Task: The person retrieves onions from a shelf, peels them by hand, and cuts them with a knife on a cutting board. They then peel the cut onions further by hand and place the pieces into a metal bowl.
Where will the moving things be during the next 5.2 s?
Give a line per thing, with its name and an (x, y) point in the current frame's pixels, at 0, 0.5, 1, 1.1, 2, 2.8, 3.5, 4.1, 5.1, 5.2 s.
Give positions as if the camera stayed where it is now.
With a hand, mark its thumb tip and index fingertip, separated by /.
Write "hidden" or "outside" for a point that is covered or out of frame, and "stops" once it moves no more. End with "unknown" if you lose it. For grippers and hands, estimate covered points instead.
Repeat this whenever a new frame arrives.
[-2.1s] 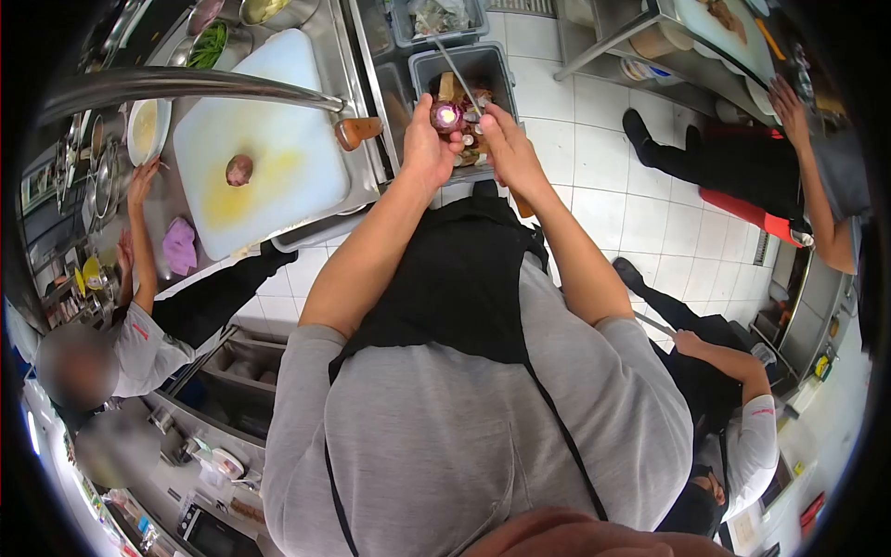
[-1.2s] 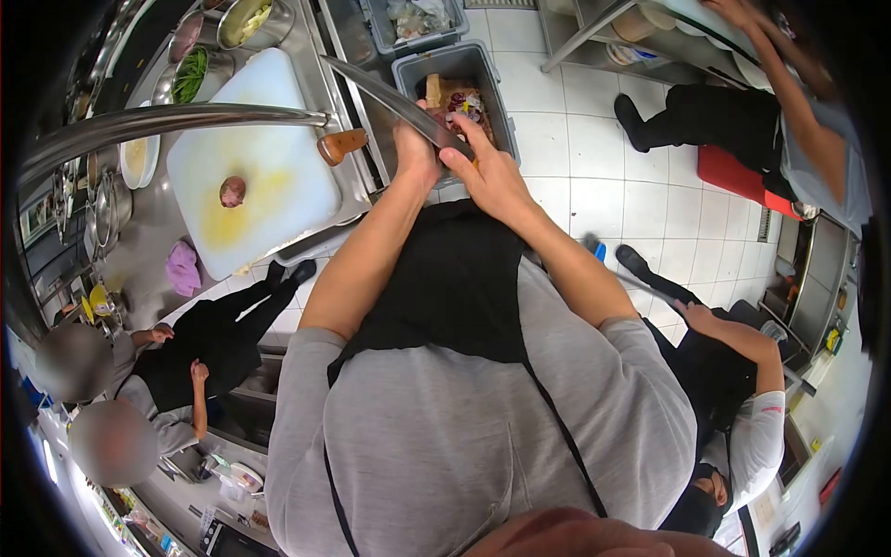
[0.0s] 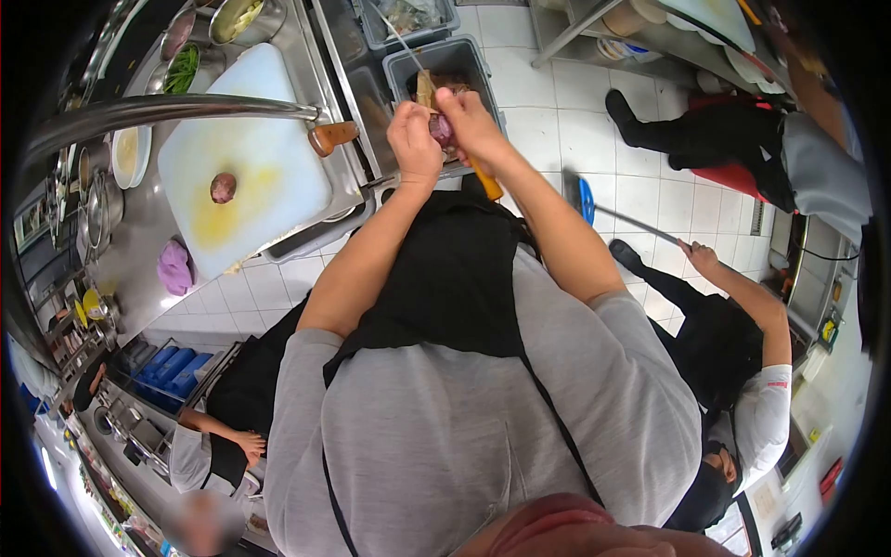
small red onion: (440, 130) (422, 109) (436, 104) (436, 105) (438, 119) (437, 148) (446, 174) hidden (438, 131) (437, 130)
orange-handled knife: (440, 100) (453, 100) (448, 98) (448, 98) (451, 110) (448, 83) (461, 94) (287, 189) (263, 160) (263, 160)
left hand: (417, 109)/(431, 120) (395, 98)/(424, 102) (412, 94)/(432, 98) (413, 93)/(433, 99) (427, 116)/(441, 106) (442, 159)/(440, 133) (451, 170)/(453, 160) (435, 199)/(448, 191) (434, 128)/(436, 119) (433, 128)/(433, 121)
right hand: (440, 90)/(448, 111) (451, 89)/(444, 108) (451, 89)/(439, 92) (452, 88)/(441, 91) (459, 111)/(449, 107) (441, 102)/(470, 68) (493, 110)/(483, 78) (312, 223)/(300, 185) (457, 135)/(436, 116) (454, 133)/(431, 114)

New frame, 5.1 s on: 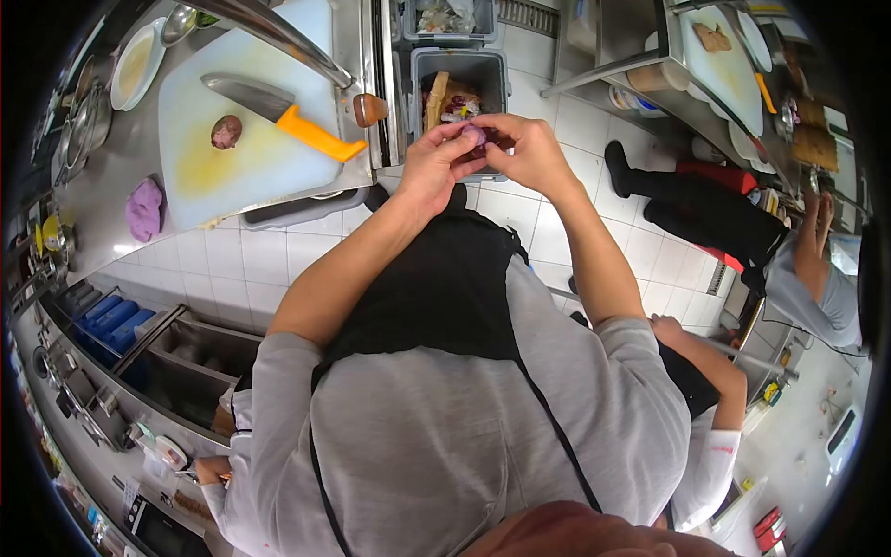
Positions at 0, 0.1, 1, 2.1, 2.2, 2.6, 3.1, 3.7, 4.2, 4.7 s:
small red onion: (473, 136) (473, 135) (473, 139) (473, 154) (471, 150) (474, 148) (473, 142) (471, 150) (443, 156) (366, 193)
left hand: (471, 133)/(472, 125) (470, 132)/(468, 125) (469, 129)/(465, 125) (473, 139)/(476, 136) (474, 136)/(475, 134) (480, 133)/(484, 136) (483, 144)/(485, 138) (476, 149)/(477, 122) (437, 130)/(465, 141) (344, 153)/(377, 161)
right hand: (492, 146)/(477, 122) (490, 143)/(473, 119) (490, 128)/(476, 115) (491, 149)/(475, 132) (490, 148)/(476, 131) (495, 145)/(485, 128) (491, 150)/(475, 128) (496, 144)/(480, 126) (490, 115)/(483, 111) (436, 151)/(431, 153)

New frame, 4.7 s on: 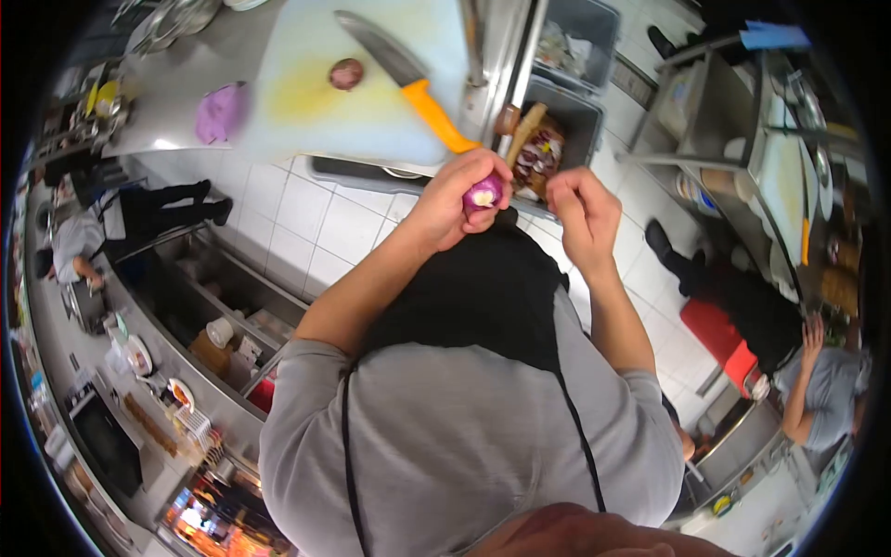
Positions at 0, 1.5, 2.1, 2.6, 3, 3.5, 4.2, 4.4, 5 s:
small red onion: (483, 194) (318, 63) stops
red onion: (345, 74) (560, 200) (565, 160) (560, 160) (558, 162) (562, 155) (558, 143) (562, 151) (562, 176)
orange-handled knife: (409, 82) (610, 173) (556, 179) (557, 184) (558, 178) (560, 182) (562, 187) (562, 181) (582, 169)
left hand: (477, 149)/(501, 170) (560, 166)/(585, 192) (564, 131)/(568, 146) (557, 131)/(562, 142) (554, 134)/(563, 145) (560, 132)/(562, 140) (555, 122)/(557, 128) (560, 126)/(560, 131) (563, 149)/(573, 167)
right hand: (556, 184)/(550, 184) (611, 203)/(616, 169) (562, 218)/(595, 191) (559, 221)/(589, 200) (564, 208)/(591, 188) (567, 213)/(590, 192) (569, 217)/(593, 199) (568, 213)/(591, 197) (593, 162)/(580, 157)

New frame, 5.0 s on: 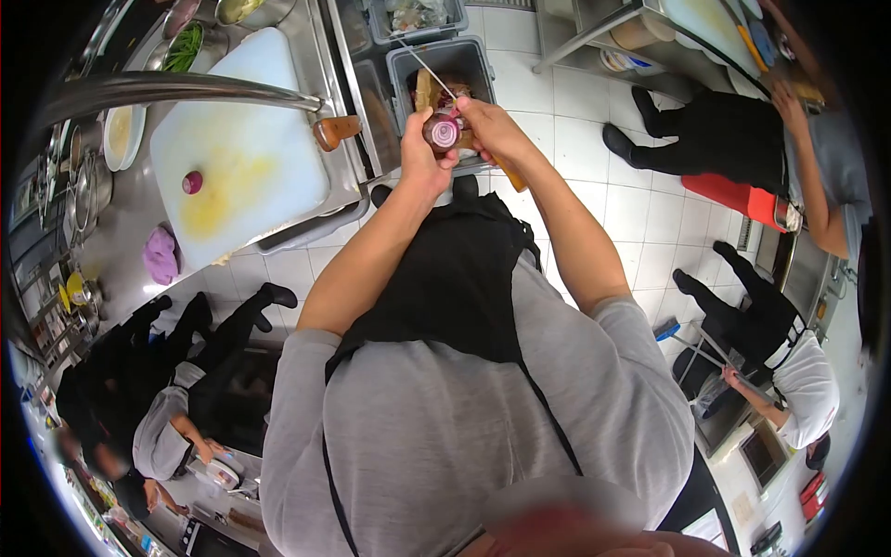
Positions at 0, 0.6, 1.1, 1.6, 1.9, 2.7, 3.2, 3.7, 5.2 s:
red onion: (443, 132) (434, 126) (439, 117) (445, 118) (446, 118) (440, 128) (438, 114) (437, 122) (450, 124)
orange-handled knife: (465, 111) (457, 110) (453, 148) (458, 144) (455, 138) (464, 108) (464, 112) stops
left hand: (424, 108)/(446, 118) (414, 105)/(437, 110) (419, 97)/(436, 107) (420, 102)/(426, 97) (424, 100)/(434, 104) (420, 110)/(443, 116) (442, 119)/(434, 97) (443, 130)/(437, 100) (453, 120)/(455, 109)
right hand: (460, 100)/(454, 101) (466, 118)/(473, 107) (467, 179)/(492, 137) (468, 171)/(490, 134) (467, 165)/(485, 130) (465, 99)/(458, 119) (482, 112)/(473, 145) (487, 121)/(472, 150) (481, 116)/(468, 109)

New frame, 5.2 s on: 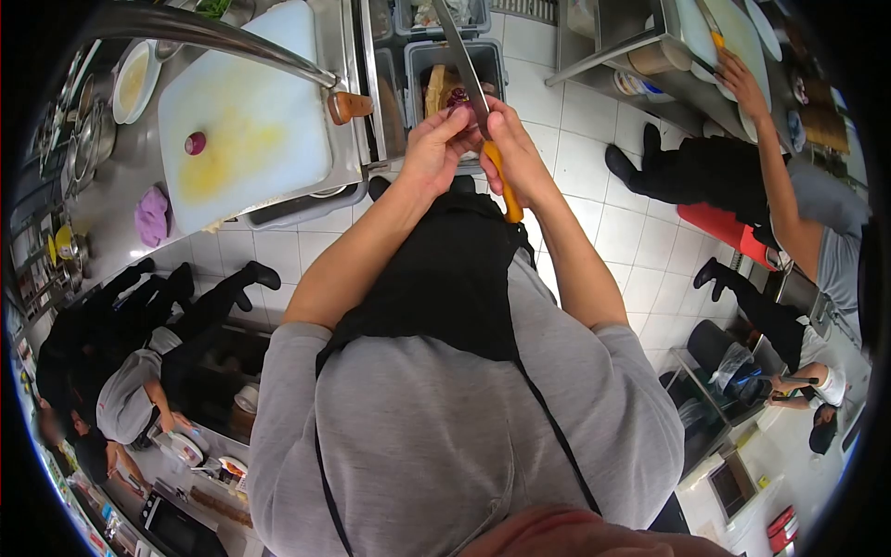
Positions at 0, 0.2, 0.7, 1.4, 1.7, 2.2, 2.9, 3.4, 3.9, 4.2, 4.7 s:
red onion: (461, 117) (460, 120) (459, 131) (457, 147) (463, 132) (457, 125) (462, 127) (459, 132) (460, 134) (463, 128) (468, 120)
orange-handled knife: (482, 111) (491, 110) (363, 174) (272, 117) stops
left hand: (465, 113)/(467, 103) (462, 123)/(452, 103) (447, 175)/(464, 156) (453, 141)/(458, 134) (460, 129)/(460, 120) (459, 124)/(449, 115) (466, 127)/(454, 113) (456, 124)/(452, 119) (456, 124)/(455, 123) (454, 120)/(455, 120) (466, 124)/(452, 106)
right hand: (494, 111)/(481, 105) (505, 132)/(502, 113) (390, 220)/(387, 168) (473, 125)/(462, 99) (479, 139)/(469, 106) (480, 129)/(465, 106) (482, 127)/(469, 114) (476, 126)/(470, 118) (476, 136)/(466, 115) (479, 119)/(474, 110) (486, 109)/(489, 113)

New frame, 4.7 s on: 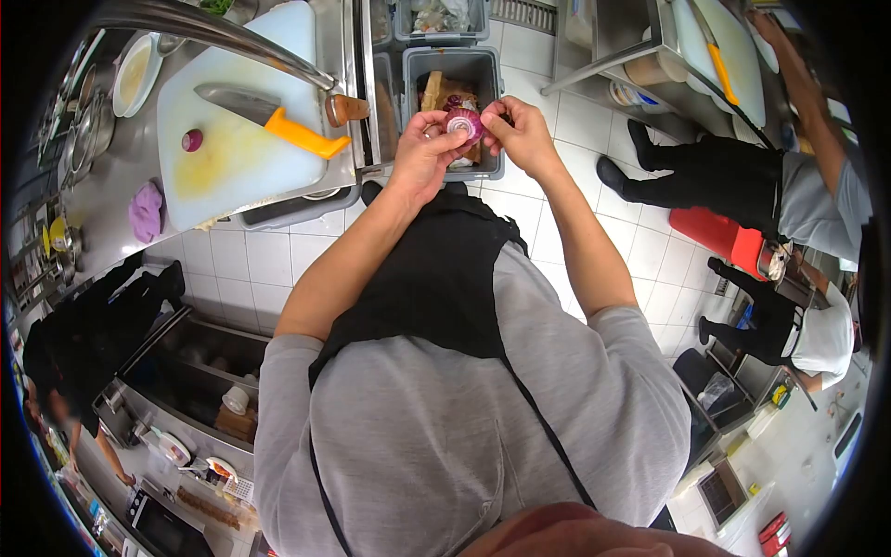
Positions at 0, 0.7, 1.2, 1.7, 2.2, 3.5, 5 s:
red onion: (464, 127) (452, 124) (459, 125) (460, 124) (460, 132) (440, 129) (405, 106)
left hand: (462, 130)/(449, 113) (457, 137)/(442, 111) (465, 141)/(450, 110) (455, 141)/(451, 103) (458, 135)/(463, 115) (425, 114)/(449, 99) (407, 88)/(411, 96)
right hand: (482, 117)/(485, 120) (466, 111)/(463, 99) (488, 110)/(482, 106) (474, 136)/(471, 104) (467, 137)/(462, 116) (460, 120)/(449, 101) (426, 110)/(426, 88)

